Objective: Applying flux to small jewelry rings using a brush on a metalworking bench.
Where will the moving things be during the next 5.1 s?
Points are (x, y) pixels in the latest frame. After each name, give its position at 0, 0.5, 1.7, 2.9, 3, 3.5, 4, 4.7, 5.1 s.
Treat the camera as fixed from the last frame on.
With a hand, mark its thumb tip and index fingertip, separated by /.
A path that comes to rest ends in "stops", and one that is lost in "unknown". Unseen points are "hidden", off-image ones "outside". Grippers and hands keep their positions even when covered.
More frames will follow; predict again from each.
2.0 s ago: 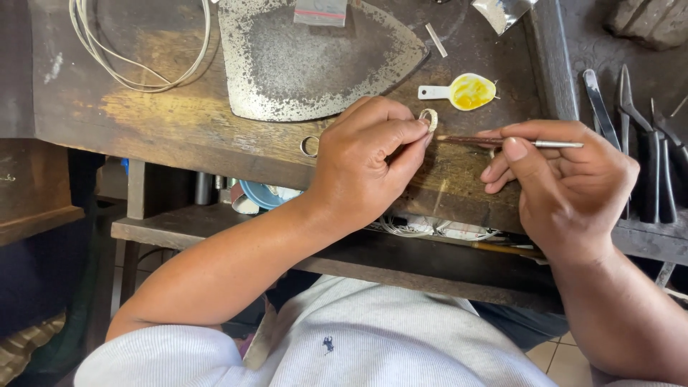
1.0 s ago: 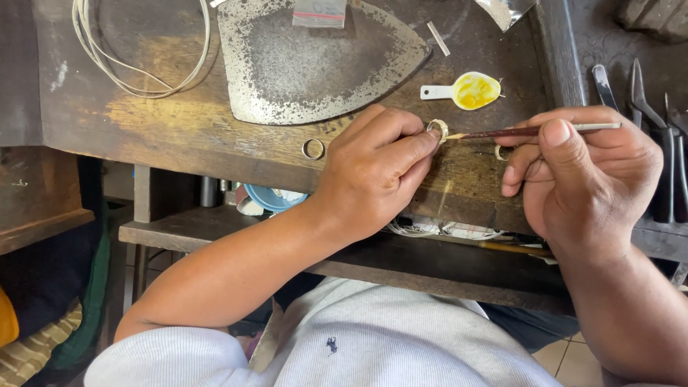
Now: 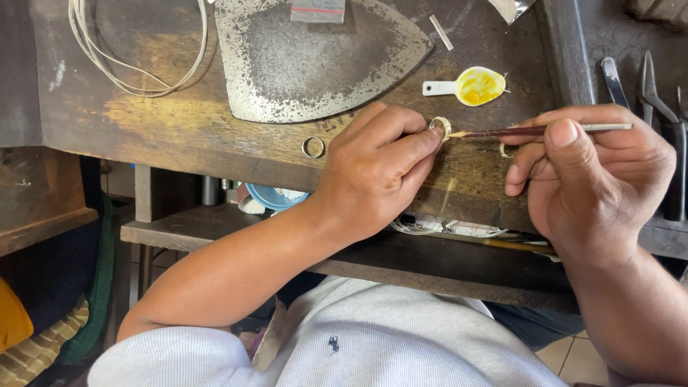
small silver ring: (441, 128) (440, 129) (438, 127) (439, 128) (440, 128) (439, 128) (437, 134) (469, 155) (469, 214)
thin brush with red and silver handle: (541, 131) (542, 132) (536, 136) (540, 135) (538, 137) (539, 135) (560, 135) (589, 131) (581, 135)
left hand: (435, 135)/(436, 139) (436, 134)/(437, 137) (437, 134)/(435, 140) (438, 134)/(436, 140) (437, 134)/(436, 140) (437, 134)/(436, 140) (434, 149)/(433, 146) (461, 165)/(464, 167) (462, 217)/(463, 228)
right hand: (557, 121)/(539, 129) (562, 122)/(540, 131) (548, 134)/(537, 132) (553, 133)/(539, 133) (552, 134)/(538, 134) (553, 134)/(539, 132) (590, 137)/(565, 132) (612, 124)/(592, 125) (600, 128)/(587, 128)

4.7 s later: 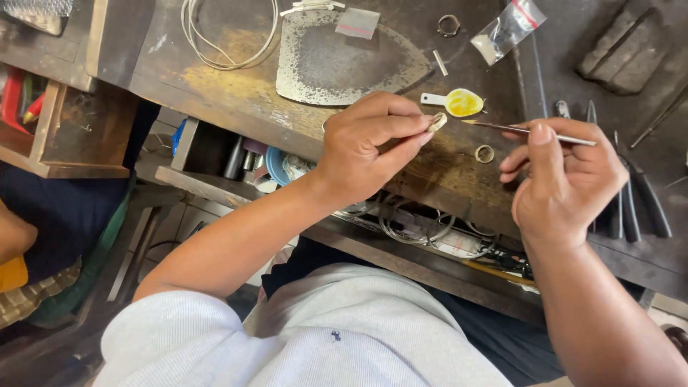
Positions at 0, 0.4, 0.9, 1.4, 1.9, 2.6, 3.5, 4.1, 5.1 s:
small silver ring: (437, 123) (429, 154) (436, 163) (419, 133) (419, 130) (435, 131) (476, 171) (459, 158) (457, 164)
thin brush with red and silver handle: (529, 132) (523, 135) (525, 136) (523, 137) (528, 137) (530, 135) (575, 188) (555, 163) (645, 151)
left hand: (432, 132)/(433, 129) (426, 163)/(423, 159) (433, 170)/(428, 169) (417, 145)/(409, 133) (418, 144)/(408, 131) (434, 144)/(429, 132) (467, 179)/(474, 167) (450, 159)/(460, 147) (449, 162)/(456, 157)
right hand: (540, 124)/(533, 131) (534, 127)/(528, 132) (535, 130)/(531, 134) (537, 131)/(527, 133) (539, 132)/(524, 137) (544, 134)/(537, 135) (589, 181)/(582, 191) (569, 156)/(557, 165) (639, 143)/(625, 138)

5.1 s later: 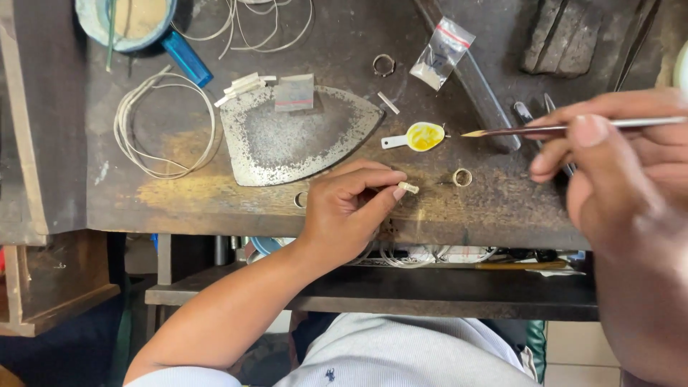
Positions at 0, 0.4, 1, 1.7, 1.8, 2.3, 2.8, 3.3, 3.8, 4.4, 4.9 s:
small silver ring: (409, 188) (414, 190) (415, 189) (412, 184) (412, 184) (417, 202) (417, 196) (417, 194) (416, 192) (415, 192) (412, 204)
thin brush with red and silver handle: (586, 127) (493, 120) (483, 119) (504, 116) (519, 115) (502, 176) (500, 173) (491, 174) (485, 175) (485, 174) (520, 153)
left hand: (400, 189)/(405, 181) (405, 189)/(409, 182) (407, 187)/(409, 180) (403, 186)/(407, 181) (404, 188)/(406, 184) (410, 210)/(407, 198) (412, 203)/(412, 203) (412, 202)/(412, 206) (411, 201)/(412, 207) (410, 201)/(410, 210) (404, 205)/(410, 203)
right hand: (577, 122)/(563, 116) (490, 108)/(489, 119) (478, 109)/(475, 120) (504, 103)/(500, 117) (524, 102)/(519, 116) (515, 161)/(506, 167) (511, 163)/(504, 169) (502, 166)/(496, 171) (495, 169)/(488, 173) (495, 169)/(486, 171) (525, 148)/(518, 151)

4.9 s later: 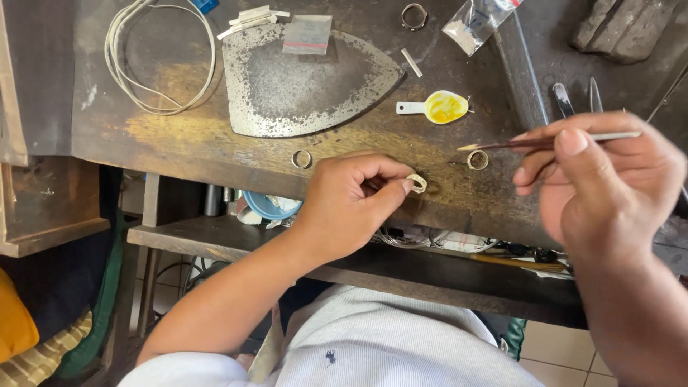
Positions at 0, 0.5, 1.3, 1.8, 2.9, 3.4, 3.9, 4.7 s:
thin brush with red and silver handle: (548, 141) (516, 82) (515, 88) (505, 184) (495, 189) (495, 189) (494, 190) (523, 88)
left hand: (407, 182)/(414, 181) (404, 173)/(413, 174) (402, 164)/(410, 165) (403, 179)/(401, 183) (403, 182)/(394, 186) (404, 181)/(395, 185) (404, 182)/(393, 186) (402, 177)/(407, 182)
right hand: (557, 136)/(547, 139) (513, 71)/(507, 84) (513, 75)/(509, 86) (511, 182)/(503, 174) (499, 189)/(497, 180) (494, 189)/(496, 180) (494, 189)/(495, 185) (514, 74)/(514, 86)

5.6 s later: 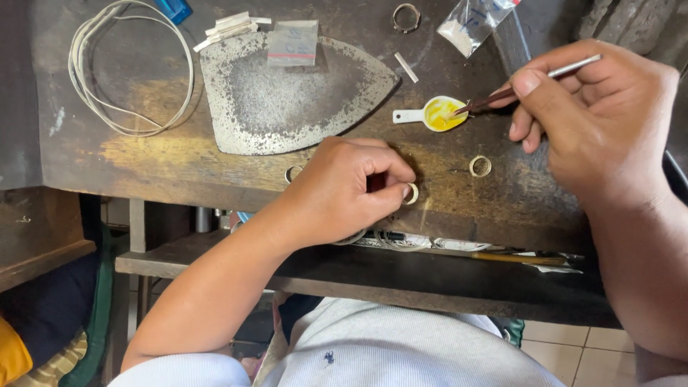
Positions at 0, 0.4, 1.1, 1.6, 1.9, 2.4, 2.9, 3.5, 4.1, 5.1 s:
thin brush with red and silver handle: (523, 87) (523, 197) (512, 204) (512, 207) (510, 205) (508, 214) (506, 213) (504, 211) (506, 213) (518, 85)
right hand: (521, 71)/(517, 85) (531, 190)/(522, 183) (505, 198)/(507, 193) (506, 195)/(507, 198) (502, 194)/(504, 195) (500, 206)/(503, 208) (497, 204)/(502, 206) (494, 202)/(500, 206) (496, 205)/(500, 206) (514, 69)/(511, 86)

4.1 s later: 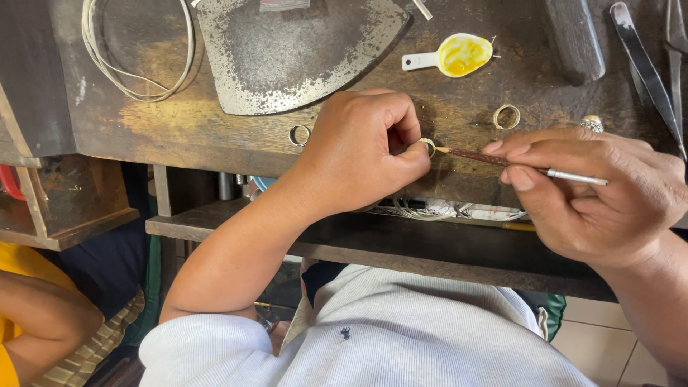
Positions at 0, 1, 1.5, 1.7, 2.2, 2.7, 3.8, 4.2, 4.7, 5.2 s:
small silver ring: (427, 147) (413, 146) (414, 142) (416, 140) (423, 140) (423, 140) (423, 141) (415, 139) (410, 136) (417, 142)
thin brush with red and silver handle: (521, 166) (543, 5) (541, 6) (572, 11) (521, 154) (508, 156) (511, 154) (581, 112) (563, 107) (561, 104)
left hand: (415, 147)/(402, 151) (404, 140)/(415, 140) (401, 138)/(410, 140) (401, 135)/(411, 137) (413, 140)/(407, 146) (411, 140)/(406, 143) (412, 141)/(407, 143) (411, 131)/(413, 135) (407, 130)/(416, 125) (405, 131)/(428, 125)
right hand: (509, 156)/(516, 158) outside/(534, 7) outside/(529, 9) (561, 0)/(552, 18) (522, 158)/(526, 149) (505, 156)/(510, 148) (509, 154)/(513, 147) (598, 109)/(589, 104) (576, 101)/(565, 100) (573, 92)/(555, 95)

